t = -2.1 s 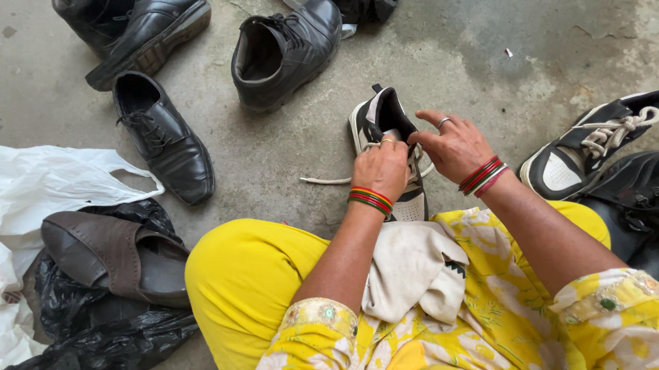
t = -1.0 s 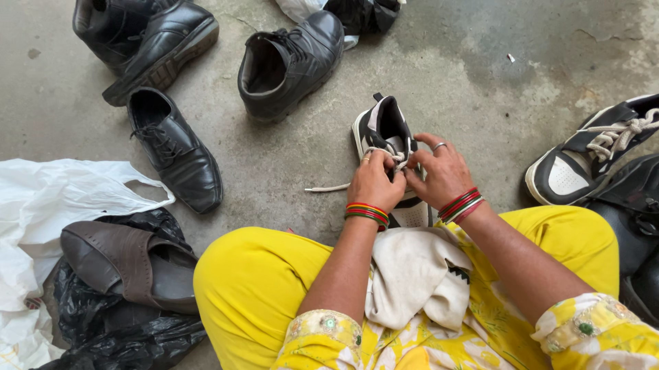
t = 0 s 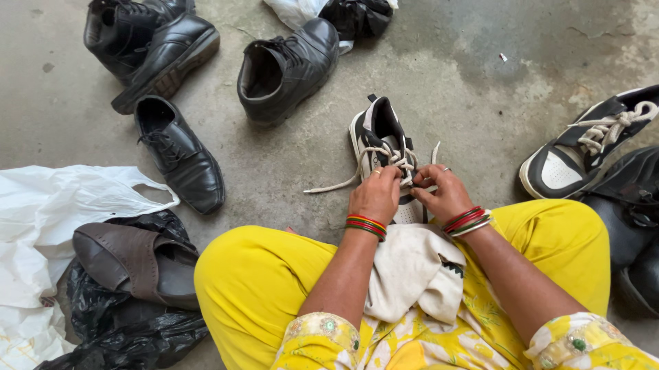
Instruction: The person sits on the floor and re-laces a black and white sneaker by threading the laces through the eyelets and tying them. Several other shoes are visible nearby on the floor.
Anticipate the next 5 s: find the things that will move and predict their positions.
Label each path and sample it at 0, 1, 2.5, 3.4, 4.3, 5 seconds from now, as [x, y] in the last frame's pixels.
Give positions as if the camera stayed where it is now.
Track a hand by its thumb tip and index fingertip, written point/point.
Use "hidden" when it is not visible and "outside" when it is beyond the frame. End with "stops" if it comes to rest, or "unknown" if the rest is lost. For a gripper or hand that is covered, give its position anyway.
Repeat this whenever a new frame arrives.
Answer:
left hand: [399, 179]/[398, 174] [400, 182]/[392, 181] [398, 187]/[390, 185] [387, 173]/[382, 166] [398, 172]/[383, 176] [392, 173]/[383, 177]
right hand: [414, 193]/[420, 180] [413, 190]/[421, 181] [414, 192]/[423, 183] [412, 188]/[420, 183] [414, 180]/[417, 172] [401, 172]/[411, 169]

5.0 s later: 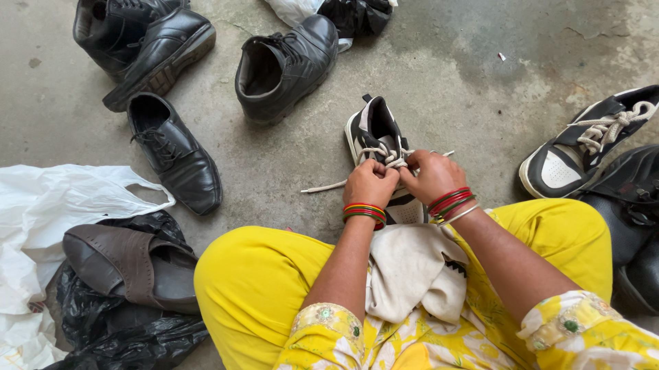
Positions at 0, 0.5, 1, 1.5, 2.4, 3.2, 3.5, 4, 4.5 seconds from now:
cream shoelace: [394, 159] [397, 161] [403, 172] [399, 174] [396, 161] [394, 165] [395, 163] [409, 170] [408, 177]
left hand: [393, 170]/[383, 174] [392, 173]/[383, 177] [388, 151]/[392, 136] [383, 151]/[377, 148] [376, 181]/[371, 177] [368, 176]/[345, 147] [372, 169]/[366, 166] [424, 169]/[403, 167] [406, 131]/[419, 131]
right hand: [401, 168]/[411, 166] [412, 169]/[420, 169] [411, 143]/[405, 136] [401, 150]/[405, 145] [437, 172]/[436, 165] [418, 190]/[420, 176] [453, 165]/[454, 161] [424, 161]/[415, 127] [432, 178]/[426, 171]

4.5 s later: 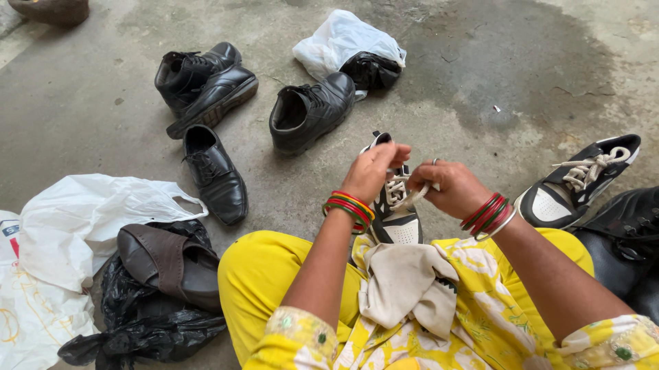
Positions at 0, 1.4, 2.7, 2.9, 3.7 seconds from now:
left hand: [394, 149]/[407, 151] [300, 198]/[307, 192] [368, 180]/[366, 179] [374, 177]/[374, 176] [387, 172]/[387, 168]
right hand: [418, 189]/[413, 184] [472, 174]/[469, 166] [432, 180]/[432, 184] [440, 168]/[432, 172] [397, 183]/[391, 174]

